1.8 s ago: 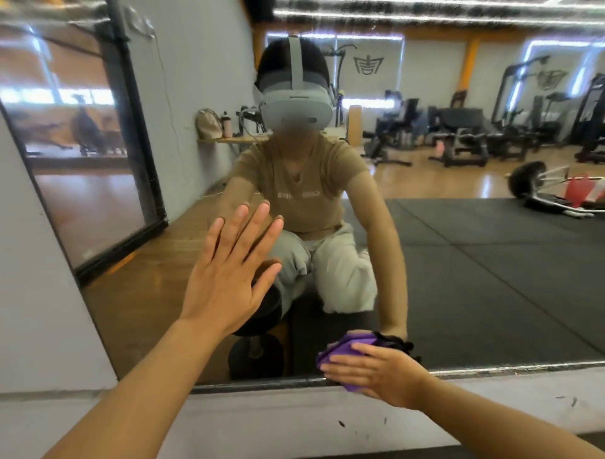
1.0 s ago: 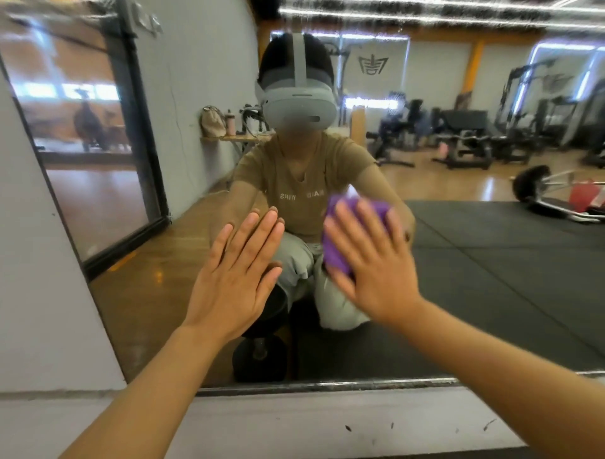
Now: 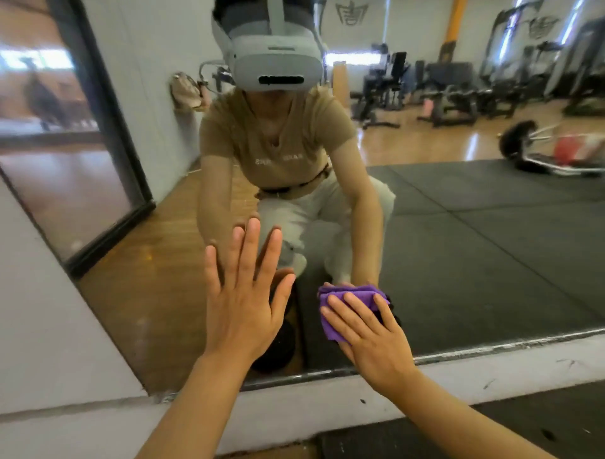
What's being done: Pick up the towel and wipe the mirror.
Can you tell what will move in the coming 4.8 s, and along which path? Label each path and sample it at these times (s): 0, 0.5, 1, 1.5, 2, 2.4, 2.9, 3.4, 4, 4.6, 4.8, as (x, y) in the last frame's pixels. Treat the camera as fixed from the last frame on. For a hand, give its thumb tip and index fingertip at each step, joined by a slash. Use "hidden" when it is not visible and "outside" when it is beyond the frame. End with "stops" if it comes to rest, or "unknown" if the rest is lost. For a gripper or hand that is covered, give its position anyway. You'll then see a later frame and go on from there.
purple and black cleaning cloth: (354, 312) (353, 310) (351, 314) (357, 185) (338, 355) (353, 158) (324, 354) (319, 226) (298, 351) (269, 169) (269, 184)
left hand: (288, 272)/(270, 224) (284, 283)/(259, 237) (266, 294)/(255, 245) (266, 292)/(249, 245) (265, 291)/(248, 245) (265, 291)/(247, 247) (254, 295)/(225, 256) (238, 313)/(209, 275) (224, 315)/(200, 275) (209, 324)/(179, 284) (210, 325)/(179, 288)
right hand: (338, 331)/(325, 301) (336, 337)/(326, 300) (326, 330)/(326, 295) (324, 202)/(350, 155) (316, 369)/(310, 339) (312, 174)/(331, 120) (308, 371)/(290, 349) (298, 248)/(282, 206) (295, 373)/(263, 361) (239, 202)/(212, 148) (229, 213)/(221, 154)

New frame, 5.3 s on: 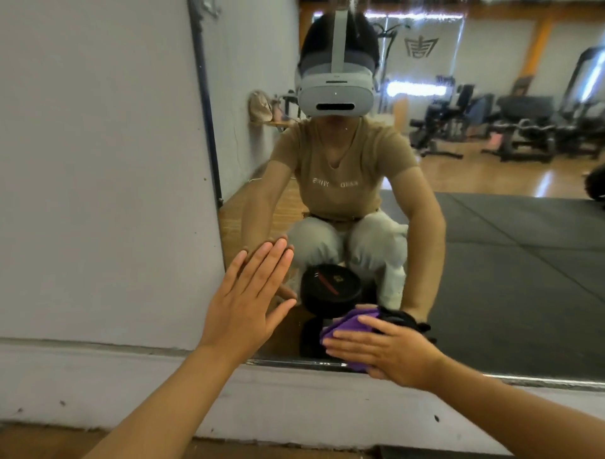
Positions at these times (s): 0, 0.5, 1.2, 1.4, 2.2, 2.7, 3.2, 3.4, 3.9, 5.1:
purple and black cleaning cloth: (361, 338) (382, 137) (335, 299) (352, 142) (295, 311) (258, 287) (275, 328) (304, 220) (326, 301) (354, 176)
left hand: (291, 293)/(283, 245) (274, 288)/(252, 228) (249, 285)/(237, 218) (239, 281)/(238, 217) (213, 194)/(218, 140) (211, 170)/(219, 122) (227, 181)/(220, 125) (226, 182)/(219, 126) (244, 185)/(222, 131) (270, 182)/(254, 130)
right hand: (363, 354)/(328, 336) (330, 170)/(349, 103) (329, 326)/(296, 297) (313, 175)/(304, 113) (302, 332)/(263, 307) (254, 316)/(220, 283) (275, 347)/(239, 324) (285, 245)/(263, 202) (312, 323)/(288, 292) (330, 206)/(313, 159)

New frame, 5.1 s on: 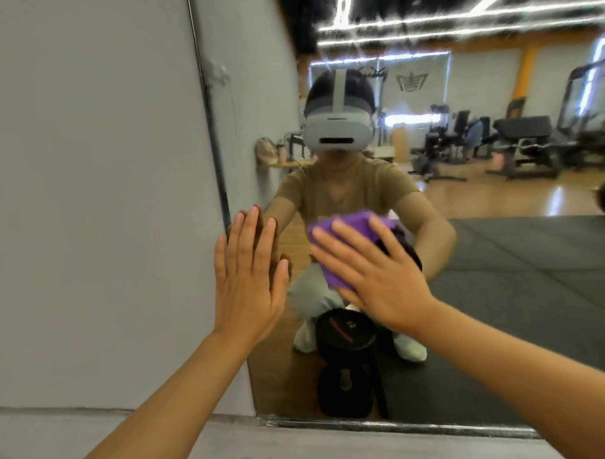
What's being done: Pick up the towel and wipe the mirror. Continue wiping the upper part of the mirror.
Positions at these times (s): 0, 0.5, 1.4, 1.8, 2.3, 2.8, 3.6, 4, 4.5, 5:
purple and black cleaning cloth: (354, 248) (364, 274) outside hidden hidden hidden hidden hidden hidden hidden
left hand: (280, 258)/(264, 216) (281, 251)/(270, 222) outside unknown
right hand: (335, 274)/(316, 237) (340, 287)/(331, 270) outside unknown

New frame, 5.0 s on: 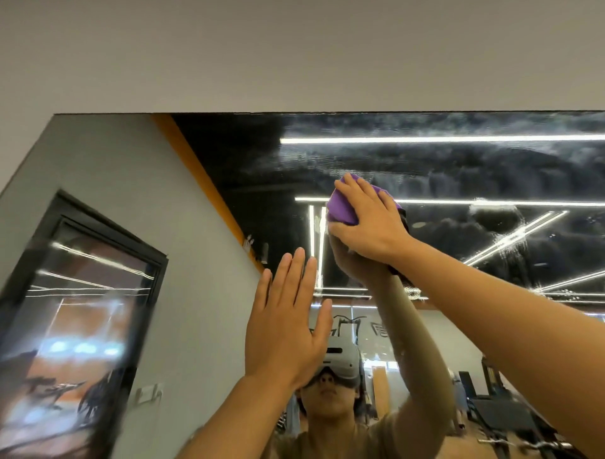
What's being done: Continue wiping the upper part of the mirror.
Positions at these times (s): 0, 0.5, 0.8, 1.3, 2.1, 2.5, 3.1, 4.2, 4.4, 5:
purple and black cleaning cloth: (361, 205) (363, 226) (354, 203) (378, 213) (439, 202) (451, 272) (496, 222) (594, 289) (590, 265) outside
left hand: (328, 295)/(312, 259) (327, 297)/(311, 260) (329, 296)/(312, 257) (347, 295)/(314, 250) (398, 300)/(338, 252) (406, 298)/(363, 253) (403, 295)/(378, 264) (468, 307)/(444, 265) (497, 307)/(446, 264) (515, 311)/(468, 268)
right hand: (331, 215)/(335, 180) (344, 233)/(329, 204) (323, 201)/(332, 169) (346, 216)/(350, 181) (413, 204)/(403, 172) (422, 288)/(406, 247) (472, 228)/(458, 194) (570, 308)/(534, 265) (573, 282)/(533, 243) outside/(573, 239)

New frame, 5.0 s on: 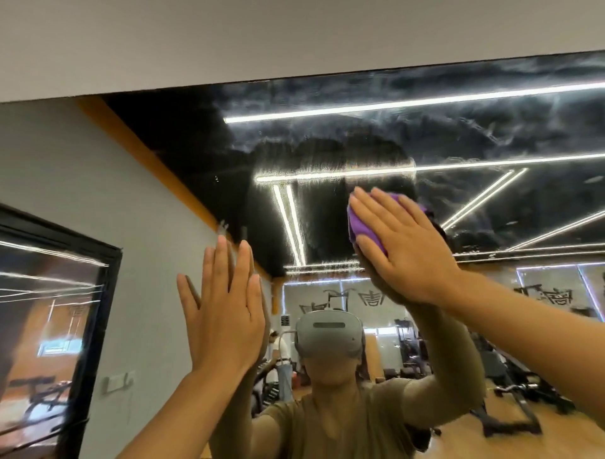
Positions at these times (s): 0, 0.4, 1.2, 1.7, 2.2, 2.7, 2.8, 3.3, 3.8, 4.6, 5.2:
purple and black cleaning cloth: (386, 222) (397, 183) (429, 247) (425, 160) (440, 242) (435, 184) (432, 157) (451, 212) (458, 231) (481, 308) (462, 264)
left hand: (255, 275)/(237, 238) (276, 277)/(245, 239) (295, 276)/(247, 245) (292, 276)/(245, 245) (291, 277)/(243, 248) (290, 278)/(260, 244) (291, 278)/(261, 243) stops
right hand: (358, 236)/(351, 200) (372, 186)/(367, 151) (409, 267)/(386, 230) (403, 160)/(399, 129) (414, 257)/(405, 215) (413, 192)/(402, 158) (407, 159)/(403, 128) (426, 225)/(415, 190) (440, 245)/(418, 206) (454, 328)/(431, 277) (448, 281)/(422, 241)

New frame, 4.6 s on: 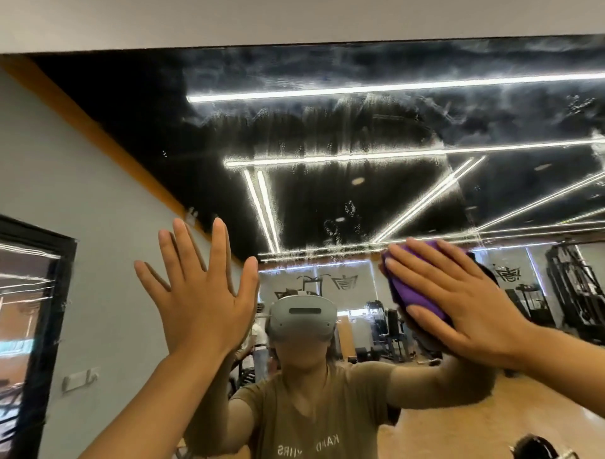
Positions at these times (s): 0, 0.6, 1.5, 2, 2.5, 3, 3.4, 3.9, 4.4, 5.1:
purple and black cleaning cloth: (430, 281) (414, 239) (444, 344) (370, 168) (379, 263) (377, 233) (355, 224) (352, 235) (341, 363) (331, 214)
left hand: (251, 256)/(215, 223) (250, 256)/(214, 221) (247, 258)/(211, 220) (247, 257)/(211, 220) (245, 258)/(211, 220) (247, 259)/(213, 221) (247, 260)/(212, 221) (245, 261)/(212, 222) (240, 265)/(211, 223) (223, 279)/(203, 230)
right hand: (405, 300)/(386, 253) (402, 257)/(378, 218) (413, 363)/(400, 309) (341, 170)/(355, 134) (348, 273)/(354, 226) (353, 247)/(352, 202) (331, 238)/(329, 196) (342, 254)/(321, 214) (328, 399)/(296, 352) (302, 221)/(306, 180)

